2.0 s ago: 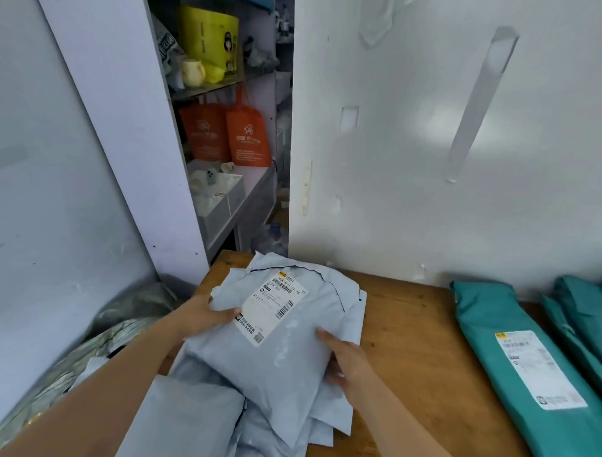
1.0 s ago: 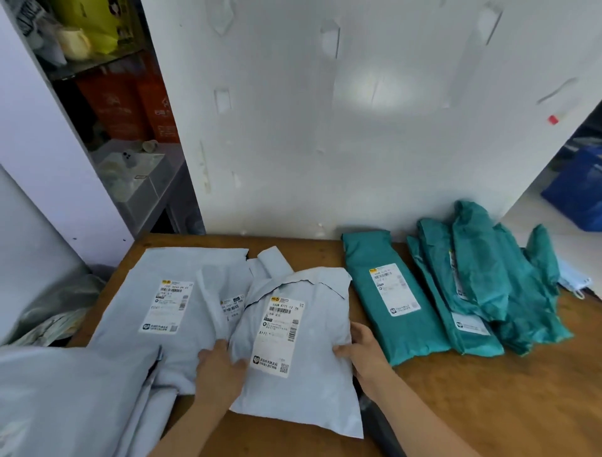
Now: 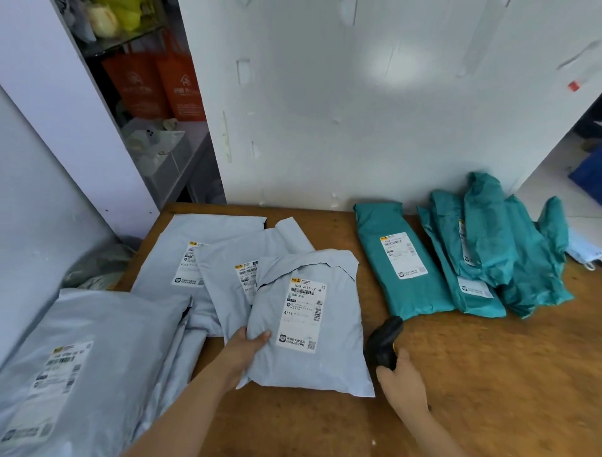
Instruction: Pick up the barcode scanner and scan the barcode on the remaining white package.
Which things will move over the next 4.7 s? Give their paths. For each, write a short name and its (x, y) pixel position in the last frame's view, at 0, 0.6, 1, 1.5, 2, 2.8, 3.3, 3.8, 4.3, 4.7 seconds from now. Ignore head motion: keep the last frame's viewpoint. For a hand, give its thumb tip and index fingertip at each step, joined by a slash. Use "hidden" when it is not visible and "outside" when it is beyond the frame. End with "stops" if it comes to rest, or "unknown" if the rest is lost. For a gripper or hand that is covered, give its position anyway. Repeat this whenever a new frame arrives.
white mailer package with folded flap: (309, 322) (295, 329) (293, 334) (292, 337) (202, 411) (257, 352) stops
glossy white mailer package: (243, 269) (243, 269) (243, 269) (243, 269) (243, 269) (278, 270) (344, 316) (333, 350) (296, 362) (294, 364)
black barcode scanner: (384, 347) (348, 357) (352, 361) (366, 353) (363, 355) (382, 346) (450, 341) (384, 377) (373, 386) (362, 387)
left hand: (271, 329)/(262, 330) (277, 333)/(272, 324) (278, 334)/(271, 326) (271, 338)/(266, 324) (196, 371)/(185, 374) (243, 270)/(238, 272) (307, 288)/(316, 286) (308, 330)/(304, 309) (265, 356)/(273, 332) (269, 358)/(273, 332)
right hand: (381, 373)/(390, 356) (333, 377)/(332, 369) (335, 385)/(334, 374) (347, 369)/(351, 357) (346, 366)/(353, 362) (358, 357)/(367, 350) (417, 343)/(417, 336) (362, 382)/(364, 378) (348, 390)/(351, 387) (338, 396)/(340, 393)

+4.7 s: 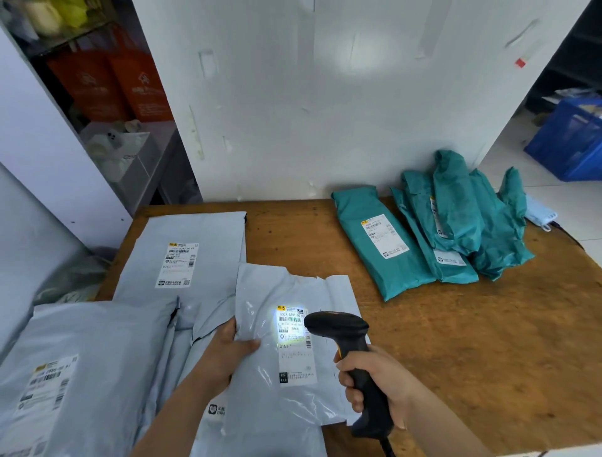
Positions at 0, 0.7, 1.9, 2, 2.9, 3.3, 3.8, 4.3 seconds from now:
glossy white mailer package: (290, 347) (288, 349) (200, 330) stops
large white mailer package: (183, 262) (183, 262) (187, 257) (190, 254) (314, 329) (306, 326) (307, 327) (290, 314)
black barcode scanner: (356, 358) (362, 356) (346, 289) (348, 288) (417, 316) (370, 324) (373, 330) (375, 322)
left hand: (265, 345)/(265, 320) (261, 347)/(260, 317) (156, 271)/(133, 270) (155, 268)/(132, 266) (284, 322)/(278, 303) (281, 325)/(275, 303) (279, 323)/(272, 303) (257, 303)/(249, 284)
right hand: (334, 369)/(336, 367) (340, 367)/(340, 363) (327, 299)/(332, 292) (330, 299)/(334, 292) (386, 325)/(393, 324) (345, 333)/(348, 330) (347, 336)/(351, 334) (350, 326)/(354, 326)

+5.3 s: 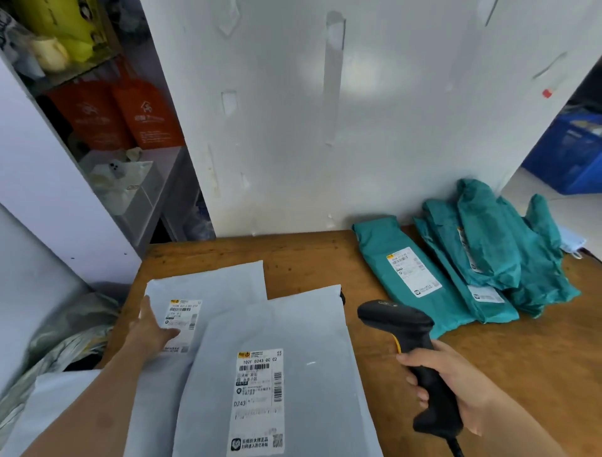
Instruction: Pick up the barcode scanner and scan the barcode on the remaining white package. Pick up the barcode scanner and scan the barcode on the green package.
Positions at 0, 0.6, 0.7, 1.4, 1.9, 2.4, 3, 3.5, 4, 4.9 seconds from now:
thin white mailer package: (207, 302) (219, 292) (222, 285) (312, 334) (298, 413) (297, 418) (270, 419) (252, 415) stops
black barcode scanner: (418, 352) (410, 358) (414, 357) (495, 381) (391, 427) (369, 428) (389, 413) (472, 372) outside outside
long flat green package: (409, 273) (409, 273) (409, 273) (409, 273) (409, 273) (409, 273) (409, 273) (409, 273) (415, 277) (439, 346)
left hand: (180, 333)/(143, 297) (179, 312)/(181, 287) (185, 287)/(190, 256) (272, 338)/(241, 282) (246, 444)/(246, 399) (248, 444)/(241, 407) outside/(195, 389) (341, 325)/(344, 307) (446, 322)/(412, 331) (449, 413)/(450, 426)
right hand: (390, 374)/(395, 366) (384, 374)/(389, 373) (384, 373)/(396, 371) (490, 406)/(445, 365) (366, 441)/(365, 440) (342, 445)/(350, 444) (360, 419)/(371, 422) (438, 369)/(455, 379) outside (580, 380)/(594, 384)

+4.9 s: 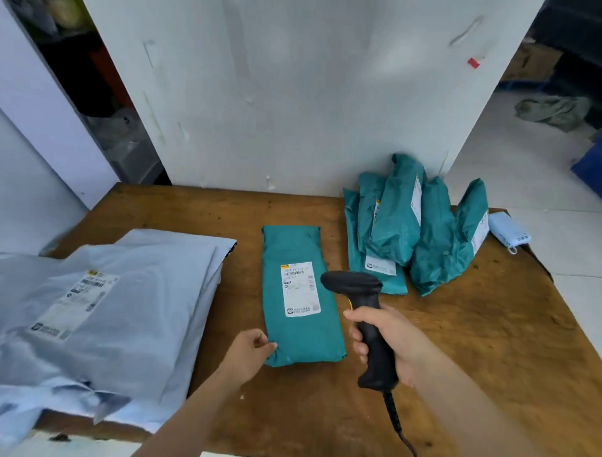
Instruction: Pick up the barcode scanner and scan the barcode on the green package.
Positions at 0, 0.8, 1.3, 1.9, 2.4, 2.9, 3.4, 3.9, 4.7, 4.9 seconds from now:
black barcode scanner: (368, 318) (325, 336) (329, 338) (321, 340) (323, 337) (323, 338) (327, 339) (402, 313) (498, 306) (464, 314)
long flat green package: (300, 294) (290, 309) (291, 310) (286, 311) (286, 311) (285, 312) (249, 350) (253, 336) stops
crumpled green package: (399, 209) (399, 209) (399, 209) (399, 209) (399, 209) (399, 209) (399, 209) (399, 209) (390, 235) (380, 282)
left hand: (275, 343)/(265, 350) (264, 337)/(257, 341) (262, 338)/(261, 347) (253, 339)/(252, 346) (254, 340)/(251, 348) (252, 339)/(247, 348) (219, 362)/(224, 362) (326, 272)/(319, 272) (377, 265)/(373, 273) (357, 332)/(355, 343)
right hand: (341, 316)/(352, 322) (301, 335)/(302, 331) (304, 338)/(307, 334) (296, 341)/(301, 337) (297, 339)/(301, 336) (297, 340)/(303, 338) (301, 339)/(309, 343) (375, 306)/(388, 318) (470, 300)/(480, 306) (437, 309)/(451, 315)

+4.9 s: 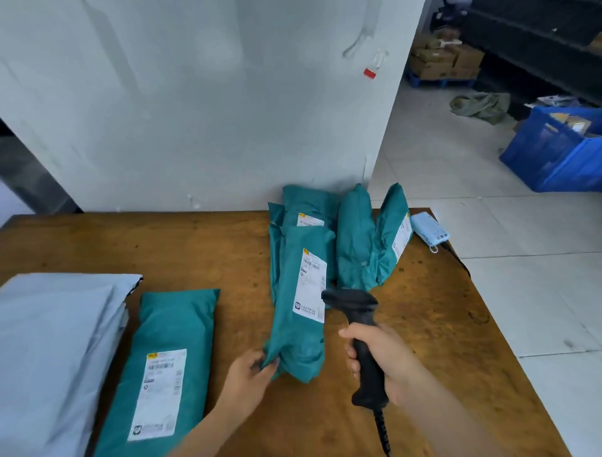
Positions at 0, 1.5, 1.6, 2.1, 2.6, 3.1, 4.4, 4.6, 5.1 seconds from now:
black barcode scanner: (362, 337) (332, 394) (332, 395) (334, 397) (341, 385) (310, 375) (433, 319) (400, 319) (321, 395)
crumpled green package: (301, 302) (287, 381) (287, 380) (286, 381) (269, 371) (147, 377) stops
crumpled green package: (356, 237) (356, 237) (356, 237) (356, 237) (356, 237) (356, 237) (348, 248) (318, 296) (293, 379)
left hand: (276, 361)/(270, 375) (290, 391)/(282, 387) (290, 390)/(281, 386) (290, 392)/(282, 388) (271, 387)/(265, 377) (138, 373)/(111, 349) (346, 270)/(341, 261) (313, 335)/(309, 314) (260, 440)/(253, 392)
right hand: (337, 334)/(350, 340) (306, 389)/(312, 393) (305, 391)/(312, 393) (305, 392)/(306, 388) (312, 382)/(321, 387) (280, 374)/(291, 381) (408, 312)/(413, 316) (374, 316)/(384, 323) (293, 390)/(304, 390)

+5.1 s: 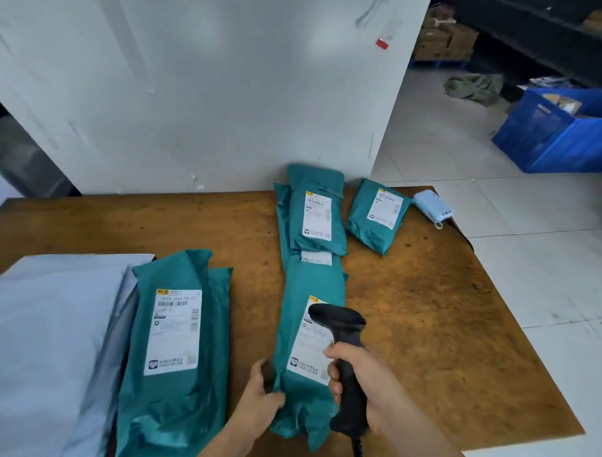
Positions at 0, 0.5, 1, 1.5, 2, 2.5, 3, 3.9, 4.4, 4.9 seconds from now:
black barcode scanner: (347, 358) (364, 374) (363, 376) (366, 375) (357, 359) (331, 350) (387, 314) (439, 288) (409, 322) (398, 331)
crumpled green package: (309, 351) (310, 348) (308, 347) (309, 346) (236, 329) (165, 334) (155, 323) stops
short green package: (317, 211) (317, 211) (317, 211) (317, 211) (317, 211) (317, 211) (317, 211) (347, 232) (343, 303) (344, 303)
left hand: (285, 404)/(273, 362) (295, 350)/(277, 329) (299, 350)/(282, 342) (308, 357)/(289, 344) (221, 351)/(210, 329) (126, 318)/(79, 288) (300, 248)/(293, 239) (328, 261)/(329, 267) (336, 347)/(310, 346) (336, 320)/(317, 319)
right hand: (320, 354)/(330, 354) (335, 367)/(340, 371) (334, 370)/(329, 371) (336, 369)/(340, 377) (328, 352)/(338, 363) (303, 349)/(310, 352) (357, 315)/(365, 318) (415, 290)/(423, 294) (385, 325)/(391, 327) (375, 333)/(373, 332)

